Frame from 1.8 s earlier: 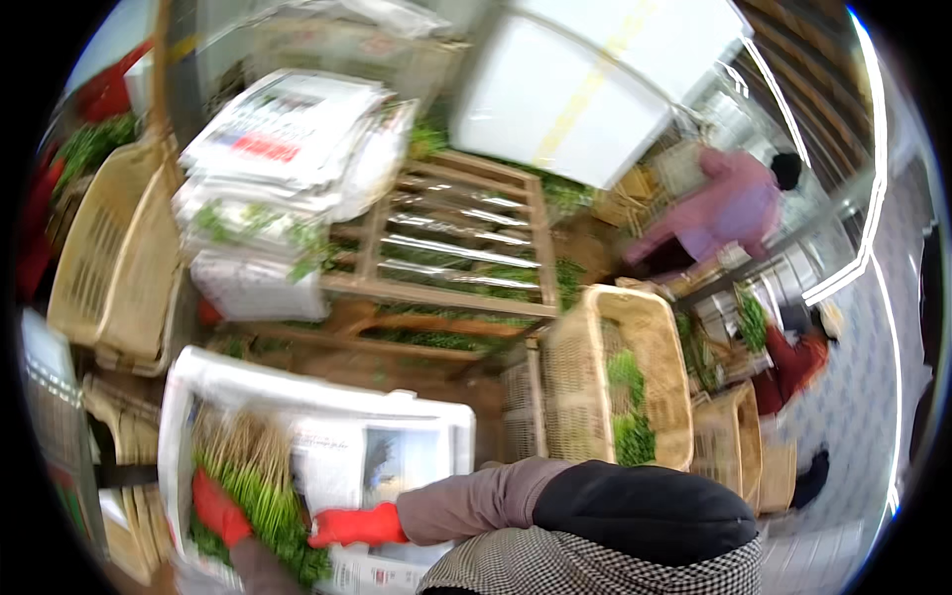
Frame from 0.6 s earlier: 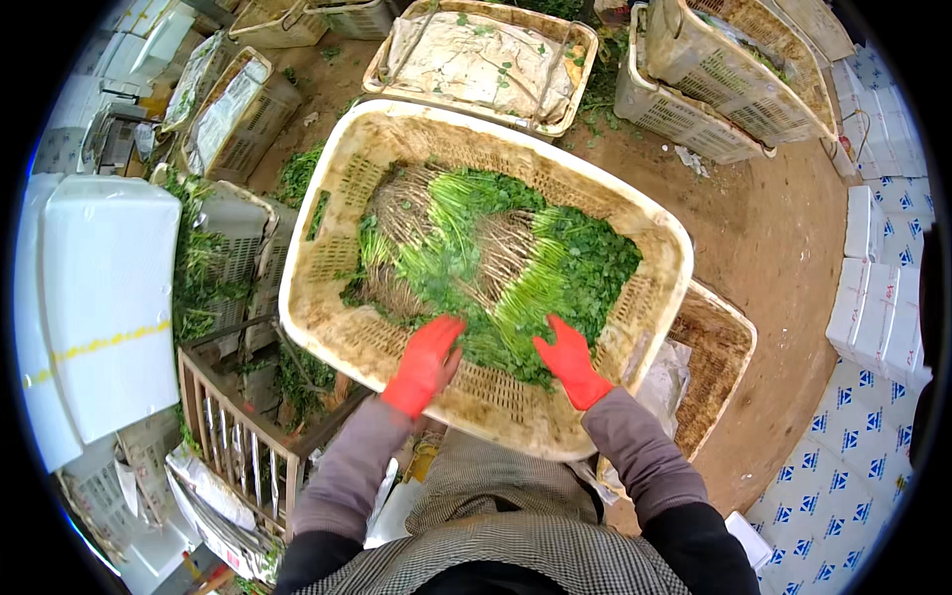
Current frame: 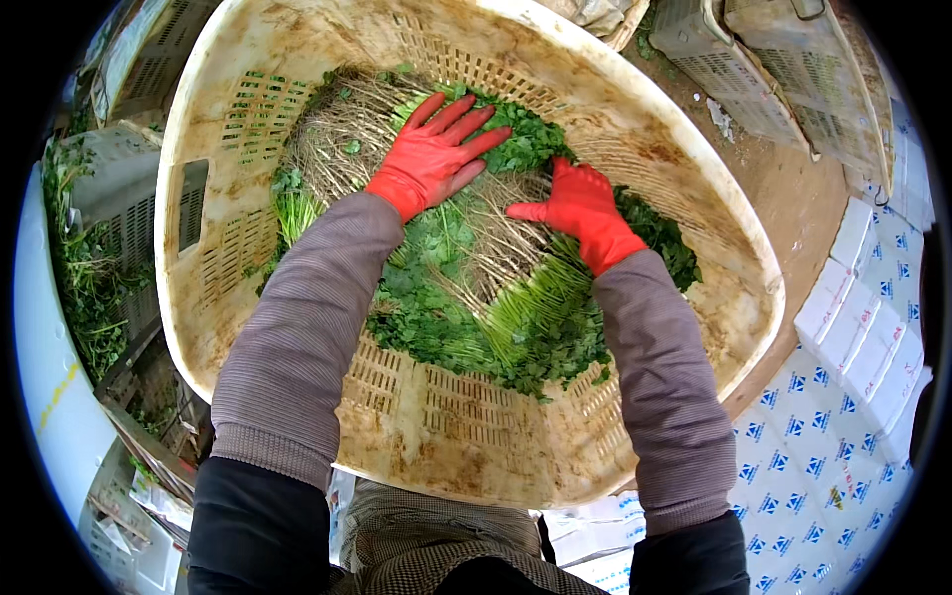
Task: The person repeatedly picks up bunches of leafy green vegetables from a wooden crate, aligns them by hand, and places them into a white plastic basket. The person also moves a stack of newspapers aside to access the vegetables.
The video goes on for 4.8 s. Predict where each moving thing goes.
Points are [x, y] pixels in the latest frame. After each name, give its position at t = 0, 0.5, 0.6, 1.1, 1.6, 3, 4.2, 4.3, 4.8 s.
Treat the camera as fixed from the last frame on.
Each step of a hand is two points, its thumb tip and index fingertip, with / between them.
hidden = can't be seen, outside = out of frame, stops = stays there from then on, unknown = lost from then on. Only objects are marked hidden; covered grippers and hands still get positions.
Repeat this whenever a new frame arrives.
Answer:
bunch of cilantro with roots: [547, 286] [541, 290] [539, 291] [484, 282] [472, 305] [509, 364] outside outside [227, 514]
left hand: [474, 164]/[503, 131] [477, 164]/[506, 130] [467, 166]/[498, 132] [395, 177]/[419, 147] [362, 203]/[372, 181] [473, 284]/[480, 263] outside unknown
right hand: [510, 224]/[555, 172] [522, 222]/[556, 177] [514, 217]/[549, 175] [435, 276]/[471, 233] [435, 326]/[438, 298] [492, 432]/[481, 422] unknown

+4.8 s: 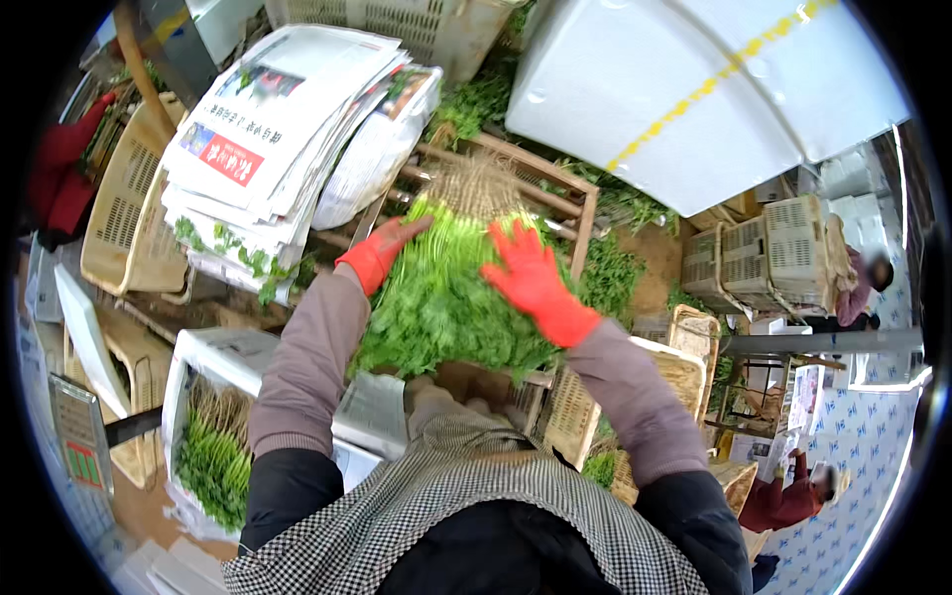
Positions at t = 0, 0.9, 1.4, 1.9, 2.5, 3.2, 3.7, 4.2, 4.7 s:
bunch of cilantro with roots: [454, 268] [472, 274] [449, 252] [447, 256] [447, 256] [447, 256] [448, 258] [453, 265] [454, 274]
small cilantro sprig: hidden hidden hidden [540, 240] [624, 261] hidden hidden hidden hidden
left hand: [429, 223]/[416, 224] [424, 255]/[417, 245] [519, 255]/[521, 217] [529, 308]/[550, 291] [548, 278]/[553, 249] [547, 343]/[562, 324] [552, 322]/[564, 305] [441, 228]/[446, 208] [445, 246]/[429, 212]
right hand: [483, 275]/[496, 225] [526, 271]/[555, 239] [534, 271]/[552, 246] [526, 245]/[529, 225] [676, 259]/[680, 258] [505, 212]/[511, 173] [507, 255]/[501, 239] [490, 192]/[487, 180] [499, 231]/[503, 235]

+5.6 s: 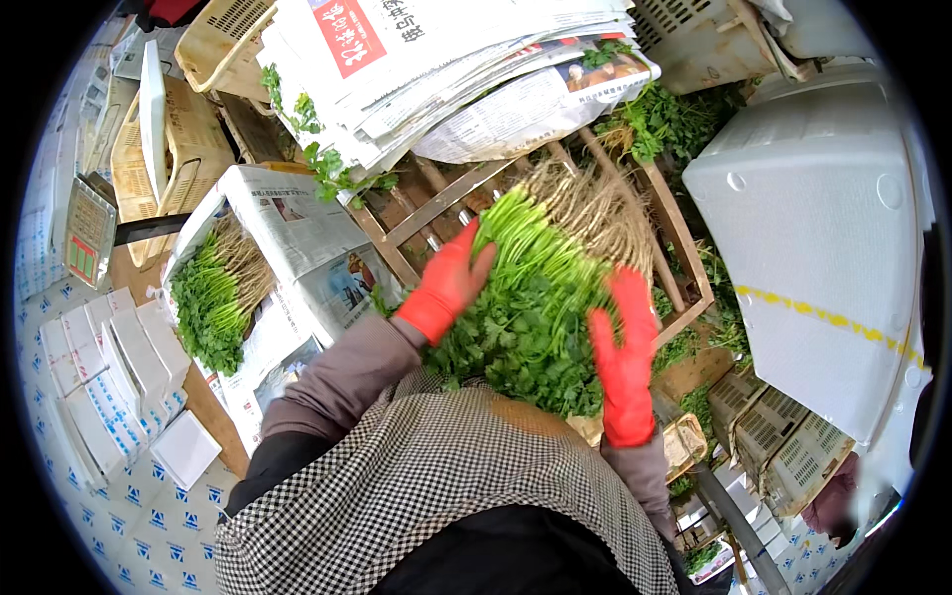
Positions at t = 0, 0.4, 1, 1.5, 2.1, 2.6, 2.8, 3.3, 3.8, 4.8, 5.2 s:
bunch of cilantro with roots: [538, 280] [507, 265] [550, 283] [579, 334] [530, 343] [270, 364] [295, 356] [286, 361] [288, 364] hidden hidden
left hand: [492, 250]/[475, 220] [437, 196]/[432, 186] [508, 259]/[484, 229] [547, 361]/[519, 296] [494, 391]/[451, 327] [245, 377]/[236, 324] [264, 370]/[259, 328] [252, 375]/[242, 336] [267, 317]/[270, 301] [498, 454]/[501, 439] [495, 433]/[503, 418]
right hand: [596, 320]/[610, 292] [593, 307]/[616, 285] [568, 320]/[583, 291] [610, 376]/[623, 354] [571, 382]/[547, 365] [286, 395]/[288, 383] [311, 383]/[311, 378] [300, 389]/[304, 389] [319, 442]/[321, 426] [529, 471]/[535, 470] [543, 497]/[541, 495]

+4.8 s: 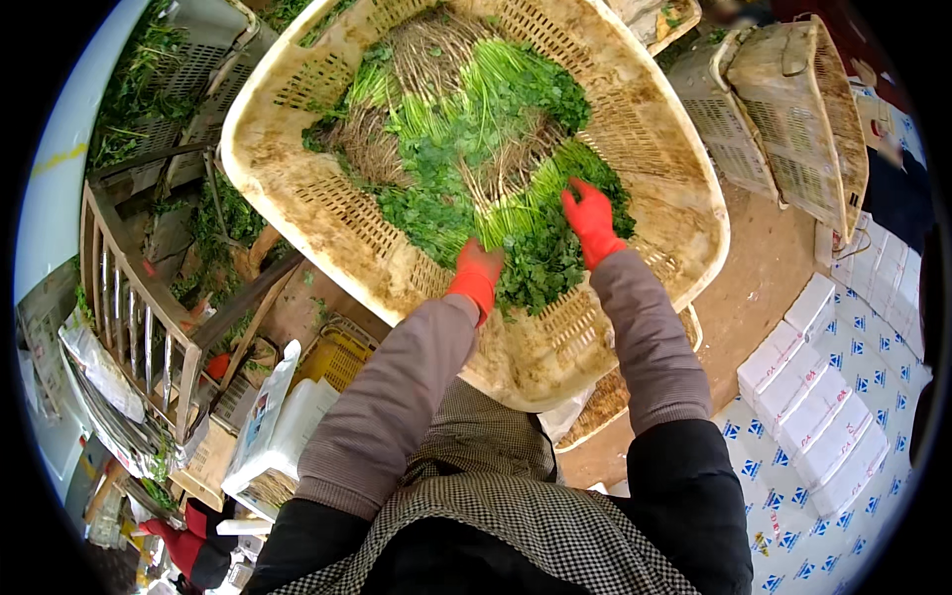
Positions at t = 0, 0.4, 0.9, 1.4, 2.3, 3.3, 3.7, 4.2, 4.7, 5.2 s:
bunch of cilantro with roots: [535, 216] [537, 216] [537, 212] [546, 213] [577, 225] [569, 230] [559, 238] [562, 220] [584, 213] [573, 224]
left hand: [498, 255]/[484, 243] [486, 245]/[472, 226] [505, 228]/[477, 223] [542, 211]/[517, 209] [498, 107]/[521, 86] [540, 246]/[510, 235] [533, 241]/[537, 227] [526, 222]/[525, 206] [525, 215]/[529, 202] [413, 167]/[427, 127]
right hand: [562, 192]/[571, 177] [602, 179]/[602, 180] [560, 145]/[571, 139] [513, 193]/[552, 141] [598, 218]/[619, 191] [575, 223]/[575, 192] [544, 244]/[535, 214] [530, 199]/[544, 171] [591, 214]/[594, 205] [585, 239]/[596, 221]

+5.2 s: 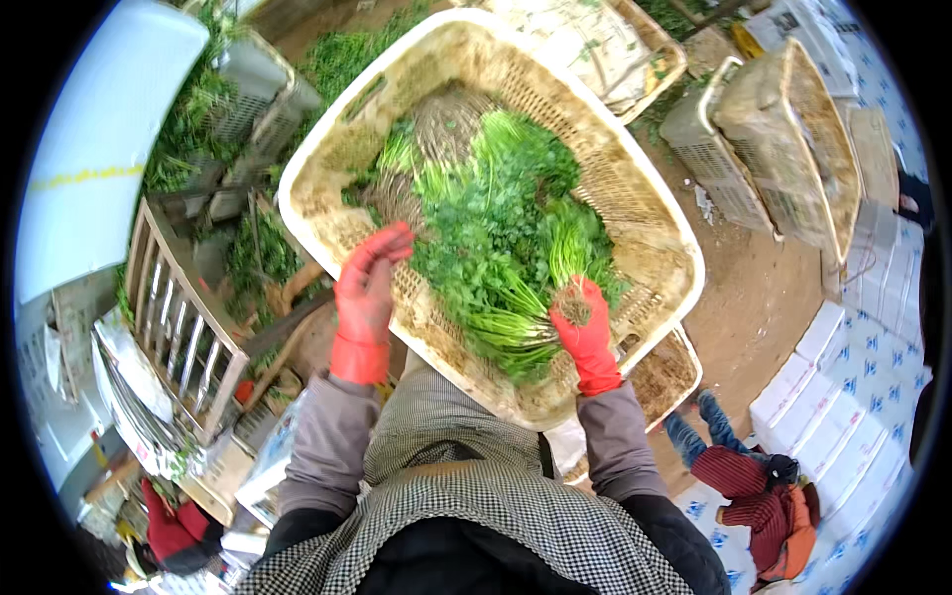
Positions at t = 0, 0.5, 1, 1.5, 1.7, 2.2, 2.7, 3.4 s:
bunch of cilantro with roots: [543, 295] [267, 348] [189, 408] [172, 390] [173, 385] [163, 385] [176, 379] [169, 390]
left hand: [391, 257]/[400, 224] [193, 370]/[178, 322] [127, 400]/[129, 387] [154, 400]/[163, 384] [163, 389]/[166, 388] [171, 409]/[173, 419] [170, 384]/[158, 359] [180, 406]/[151, 380]
right hand: [554, 308]/[563, 291] [186, 516]/[172, 502] [111, 400]/[115, 385] [117, 348]/[122, 317] [158, 376]/[146, 330] [156, 354]/[140, 316] [156, 307]/[156, 263] [150, 339]/[157, 309]

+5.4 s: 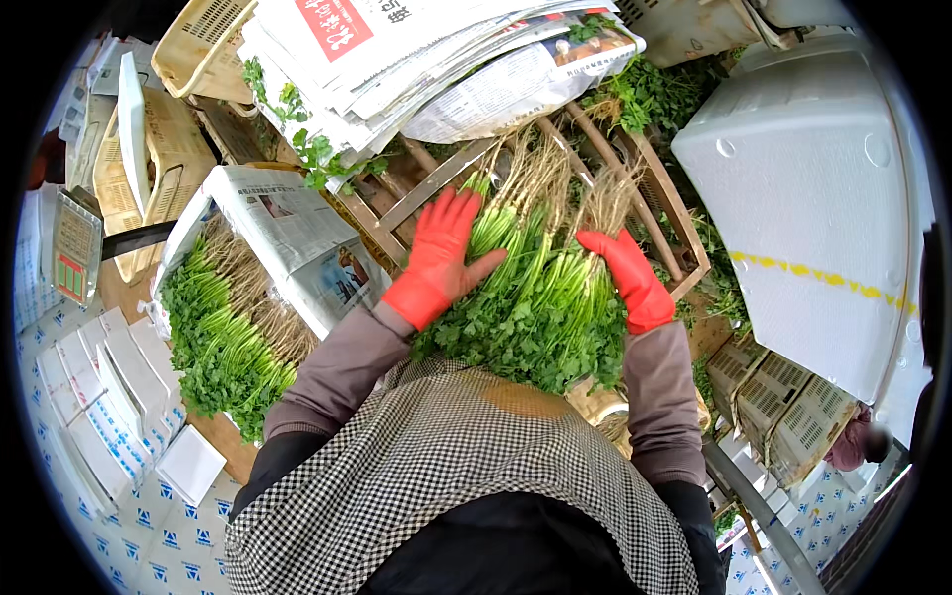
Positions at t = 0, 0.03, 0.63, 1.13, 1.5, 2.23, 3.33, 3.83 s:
bunch of cilantro with roots: [528, 268] [528, 267] [542, 274] [534, 293] [552, 304] [561, 327] [564, 318] [554, 328]
left hand: [501, 255]/[489, 198] [500, 252]/[483, 191] [517, 273]/[502, 217] [496, 218]/[494, 178] [522, 301]/[563, 266] [565, 302]/[592, 288] [564, 292]/[585, 265] [588, 307]/[601, 290]
right hand: [582, 233]/[572, 209] [582, 233]/[572, 208] [549, 221]/[534, 194] [583, 284]/[579, 236] [587, 309]/[596, 250] [600, 326]/[634, 279] [603, 309]/[610, 293] [585, 337]/[593, 315]

